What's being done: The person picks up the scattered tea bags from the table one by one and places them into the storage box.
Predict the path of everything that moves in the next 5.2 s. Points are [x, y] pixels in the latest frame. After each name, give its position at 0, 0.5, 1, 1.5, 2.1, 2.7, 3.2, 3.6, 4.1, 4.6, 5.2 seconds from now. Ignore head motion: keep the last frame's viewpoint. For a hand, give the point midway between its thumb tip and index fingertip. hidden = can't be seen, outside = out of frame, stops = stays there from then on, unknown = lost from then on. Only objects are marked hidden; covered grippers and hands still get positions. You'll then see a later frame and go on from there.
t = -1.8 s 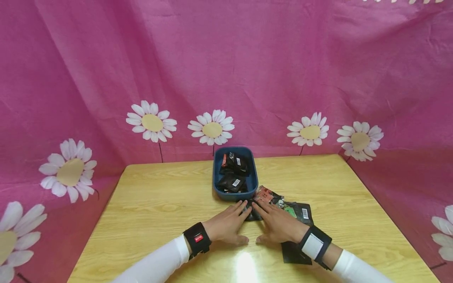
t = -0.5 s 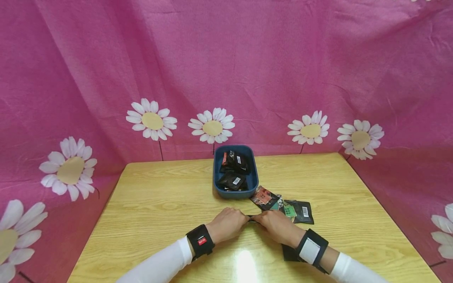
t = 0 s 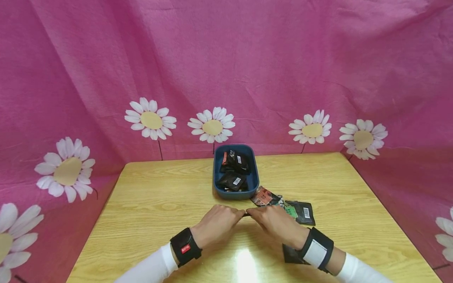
black tea bag: [246, 212] [237, 176] [234, 167] [232, 173] [233, 177] stops
black tea bag: [294, 253] [294, 253] [294, 253] [294, 253] [294, 253] [294, 253] [294, 253] [294, 253] [296, 246] [292, 233] [267, 194]
left hand: [240, 214] [236, 178] [232, 169] [232, 176] [235, 177] [254, 190] [286, 228] [296, 243] [291, 245] [284, 230] [264, 196]
right hand: [253, 211] [245, 177] [239, 167] [239, 175] [240, 174] [262, 196] [288, 226] [295, 241] [295, 244] [295, 232] [273, 195]

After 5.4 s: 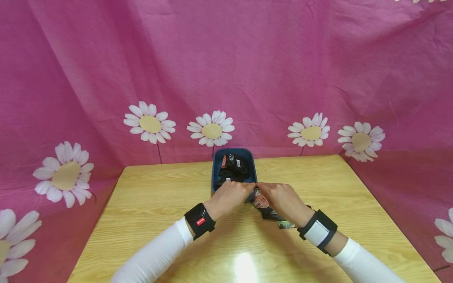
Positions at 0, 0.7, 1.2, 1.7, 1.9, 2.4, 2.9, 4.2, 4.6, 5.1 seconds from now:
black tea bag: [255, 189] [236, 182] stops
red and black tea bag: [263, 202] [263, 202] [263, 202] [263, 202] [263, 202] [263, 202] [263, 202] [283, 213] [281, 214] [279, 211]
left hand: [254, 187] [235, 182] [235, 184] [236, 182] [240, 182] [266, 198] [293, 211] [280, 214] [278, 213] [275, 212]
right hand: [261, 187] [239, 179] [237, 183] [238, 181] [242, 181] [273, 199] [295, 205] [282, 210] stops

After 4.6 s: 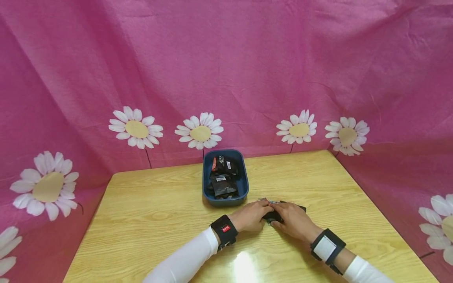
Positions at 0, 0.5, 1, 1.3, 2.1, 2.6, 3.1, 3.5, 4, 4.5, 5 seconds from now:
red and black tea bag: [270, 213] [269, 210] [265, 207] [258, 195] [223, 174] [221, 180] stops
left hand: [270, 212] [266, 211] [263, 204] [254, 192] [223, 175] [223, 182] [228, 182] [246, 187] [276, 218] [280, 234] [275, 230]
right hand: [271, 210] [271, 210] [269, 202] [262, 192] [231, 173] [225, 180] [228, 182] [248, 186] [283, 213] [284, 236] [281, 232]

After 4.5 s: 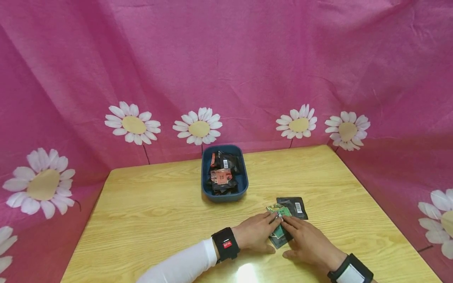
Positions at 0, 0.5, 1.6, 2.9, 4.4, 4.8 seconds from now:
teal and black tea bag: [280, 231] [277, 234] [238, 190] [222, 163] stops
left hand: [279, 230] [274, 226] [239, 187] [227, 165] [263, 208] [282, 218]
right hand: [283, 231] [280, 228] [249, 186] [228, 165] [275, 196] [282, 215]

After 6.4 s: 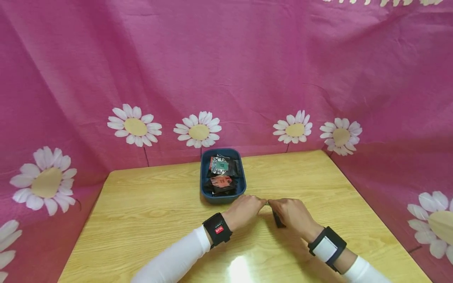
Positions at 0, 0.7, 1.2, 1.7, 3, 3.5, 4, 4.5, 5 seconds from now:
green and black tea bag: [268, 202] [225, 168] [221, 173] stops
black tea bag: [280, 219] [280, 219] [280, 219] [280, 219] [280, 219] [286, 219] [268, 208] [239, 183] hidden
left hand: [260, 202] [227, 168] [223, 173] [227, 172] [282, 217] [279, 220] [269, 207] [239, 183] unknown
right hand: [273, 203] [233, 167] [227, 173] [227, 172] [284, 215] [286, 218] [277, 205] [245, 181] unknown

